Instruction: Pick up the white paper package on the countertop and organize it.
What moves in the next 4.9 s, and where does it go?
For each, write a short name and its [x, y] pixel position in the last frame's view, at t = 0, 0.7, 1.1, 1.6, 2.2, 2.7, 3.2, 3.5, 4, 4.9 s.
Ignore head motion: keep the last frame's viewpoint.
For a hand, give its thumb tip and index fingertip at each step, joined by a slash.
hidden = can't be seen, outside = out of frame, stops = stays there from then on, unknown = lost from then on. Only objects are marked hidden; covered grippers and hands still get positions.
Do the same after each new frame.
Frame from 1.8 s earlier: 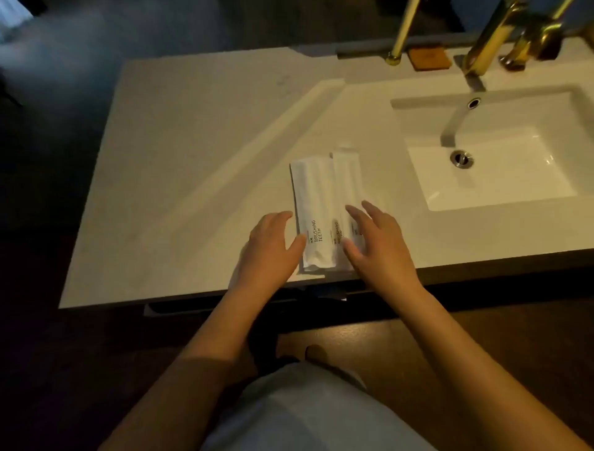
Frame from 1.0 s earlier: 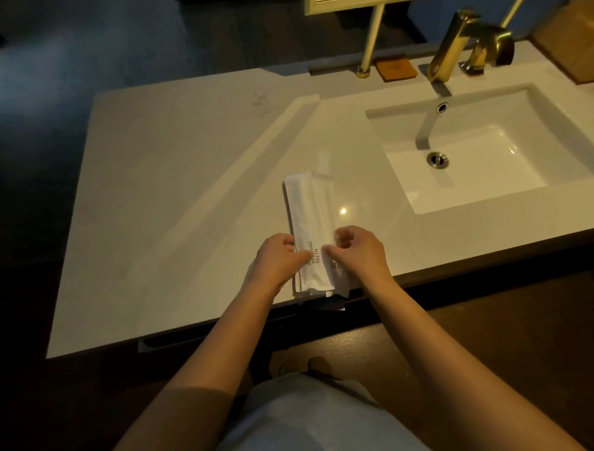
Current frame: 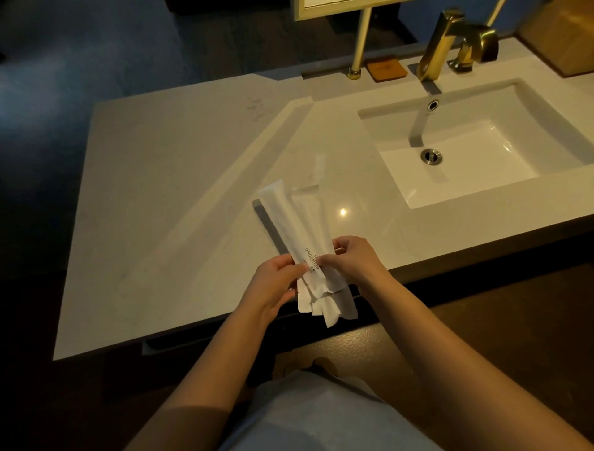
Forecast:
white paper package: hidden [303, 262] [301, 252] [304, 261] [384, 359] [451, 437] [512, 397] outside outside outside
white paper package: hidden [295, 265] [288, 254] [287, 261] hidden hidden hidden hidden hidden hidden
white paper package: [296, 239] [320, 235] [314, 236] [352, 244] [474, 387] outside outside outside outside outside
white paper package: [321, 244] [332, 261] [339, 274] [359, 282] [481, 419] outside outside outside outside outside
left hand: [306, 267]/[310, 258] [311, 275]/[307, 261] [301, 264]/[304, 259] [297, 283]/[301, 268] [363, 377]/[371, 358] outside/[429, 425] [499, 410]/[492, 390] outside outside outside
right hand: [315, 259]/[320, 254] [343, 257]/[333, 257] [322, 246]/[332, 237] [352, 267]/[356, 262] [465, 414]/[474, 406] outside outside outside outside outside

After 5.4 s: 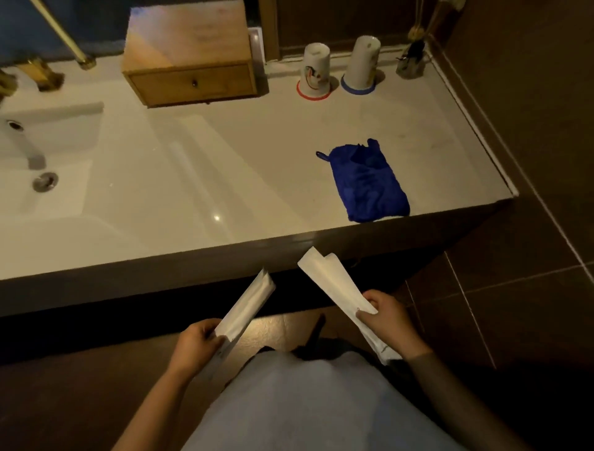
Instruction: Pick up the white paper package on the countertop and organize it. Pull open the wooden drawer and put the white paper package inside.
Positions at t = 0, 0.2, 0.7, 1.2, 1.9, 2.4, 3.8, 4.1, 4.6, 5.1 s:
white paper package: [240, 318] [265, 305] [263, 197] [261, 134] [282, 139] [283, 136] [263, 105] stops
white paper package: [343, 298] [342, 274] [321, 161] [298, 118] [305, 121] [309, 121] [282, 107] stops
white paper package: [357, 303] [359, 278] [333, 179] [303, 136] [305, 138] [307, 138] hidden hidden hidden hidden
left hand: [223, 340]/[225, 323] [245, 335]/[248, 313] [259, 221]/[260, 206] [260, 144]/[256, 148] [283, 150]/[269, 139] [298, 176]/[291, 137] [196, 200]/[204, 174] [196, 200]/[204, 174] [171, 116]/[176, 87] [171, 56]/[174, 36]
right hand: [357, 311]/[357, 304] [362, 291]/[362, 282] [328, 192]/[330, 181] [303, 136]/[304, 135] [313, 135]/[317, 124] [305, 153]/[303, 129] [193, 85]/[193, 94] [191, 84]/[192, 95] [194, 86]/[191, 92] [195, 85]/[196, 96]

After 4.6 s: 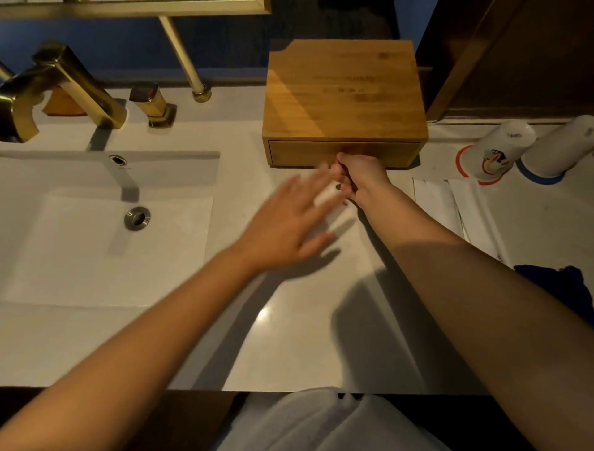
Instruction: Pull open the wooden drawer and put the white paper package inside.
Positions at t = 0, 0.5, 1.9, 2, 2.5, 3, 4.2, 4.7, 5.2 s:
white paper package: [442, 208] [442, 208] [442, 208] [442, 208] [442, 208] [442, 208] [462, 244] [464, 248] [420, 176]
wooden drawer: [343, 153] [340, 154] [346, 208] [345, 207] [343, 201] [344, 195] stops
left hand: [335, 228]/[345, 185] [324, 121]/[328, 91] [319, 126]/[331, 102] [318, 126]/[331, 102] [319, 125]/[332, 101] [318, 126]/[331, 101] [352, 330]/[355, 290] stops
right hand: [338, 156]/[333, 163] [338, 154]/[332, 162] [347, 268]/[345, 270] [347, 267]/[344, 271] [345, 254]/[340, 265] [343, 244]/[334, 254] [448, 264]/[462, 261] [462, 263]/[467, 263] [447, 192]/[442, 188]

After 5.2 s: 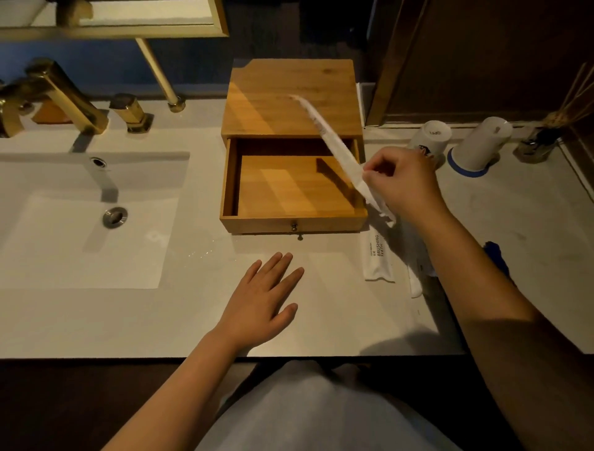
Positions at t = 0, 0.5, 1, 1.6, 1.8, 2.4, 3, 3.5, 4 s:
white paper package: [343, 158] [290, 177] [291, 178] [292, 154] stops
white paper package: [375, 240] [375, 240] [375, 240] [375, 240] [375, 240] [375, 240] [384, 218] [372, 141] [286, 171]
right hand: [364, 170]/[361, 167] [305, 174]/[307, 175] [286, 200]/[282, 188] [282, 177]/[284, 153] [282, 176]/[283, 155] [375, 231]/[387, 216] [387, 227]/[385, 229] [380, 176]/[382, 168] [312, 174]/[309, 172]

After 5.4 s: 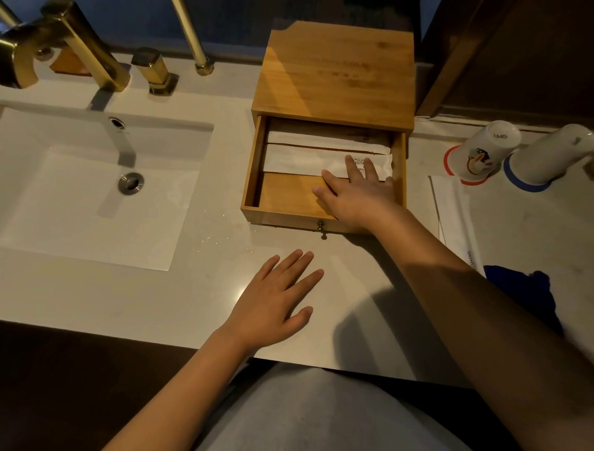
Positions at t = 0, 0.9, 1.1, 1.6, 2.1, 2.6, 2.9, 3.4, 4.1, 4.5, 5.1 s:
white paper package: [456, 223] [456, 223] [463, 235] [467, 224] [352, 134] [315, 194] [312, 196] [325, 185] stops
white paper package: [470, 250] [470, 250] [470, 250] [470, 250] [470, 250] [470, 250] [470, 250] [470, 250] [470, 250] [482, 261] [485, 244]
right hand: [314, 189]/[323, 166] [443, 248]/[462, 228] [453, 245]/[468, 226] [475, 230]/[478, 230] [379, 143]/[377, 145] [329, 197]/[331, 199] [322, 193]/[336, 213] [315, 202]/[332, 189] [427, 247]/[449, 221] [448, 259]/[458, 248] [472, 239]/[476, 233]

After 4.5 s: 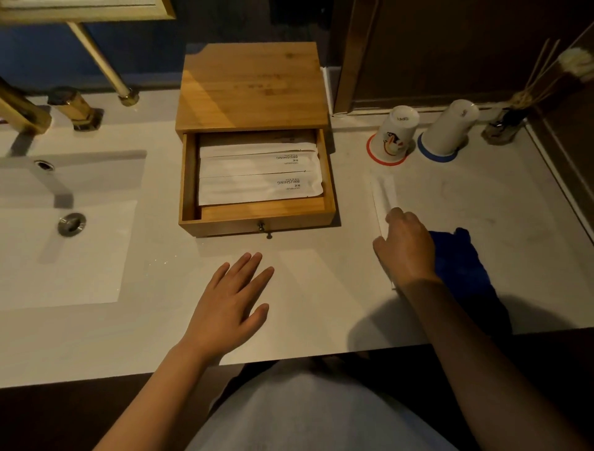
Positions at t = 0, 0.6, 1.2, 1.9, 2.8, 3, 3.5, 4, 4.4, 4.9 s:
white paper package: [260, 188] [260, 188] [260, 188] [260, 188] [260, 188] [260, 188] [260, 188] [260, 179] [262, 158] hidden
white paper package: [387, 223] [381, 207] [230, 152] [249, 203] [258, 205] [258, 205] [258, 205] [253, 201] [253, 175] hidden
wooden drawer: [258, 181] [258, 181] [258, 181] [258, 181] [258, 181] [258, 181] [256, 181] [256, 177] [258, 155] [262, 143]
left hand: [267, 300]/[272, 265] [268, 300]/[273, 265] [267, 299]/[273, 264] [265, 299]/[270, 265] [244, 274]/[252, 249] [207, 191]/[215, 169] [230, 121]/[243, 93] [225, 113]/[244, 95] stops
right hand: [382, 233]/[389, 221] [392, 209]/[392, 204] [267, 149]/[266, 153] [241, 214]/[244, 202] [275, 230]/[273, 217] [277, 250]/[282, 239] [257, 221]/[259, 235] [254, 220]/[247, 231] [257, 193]/[250, 198] [258, 145]/[251, 153]

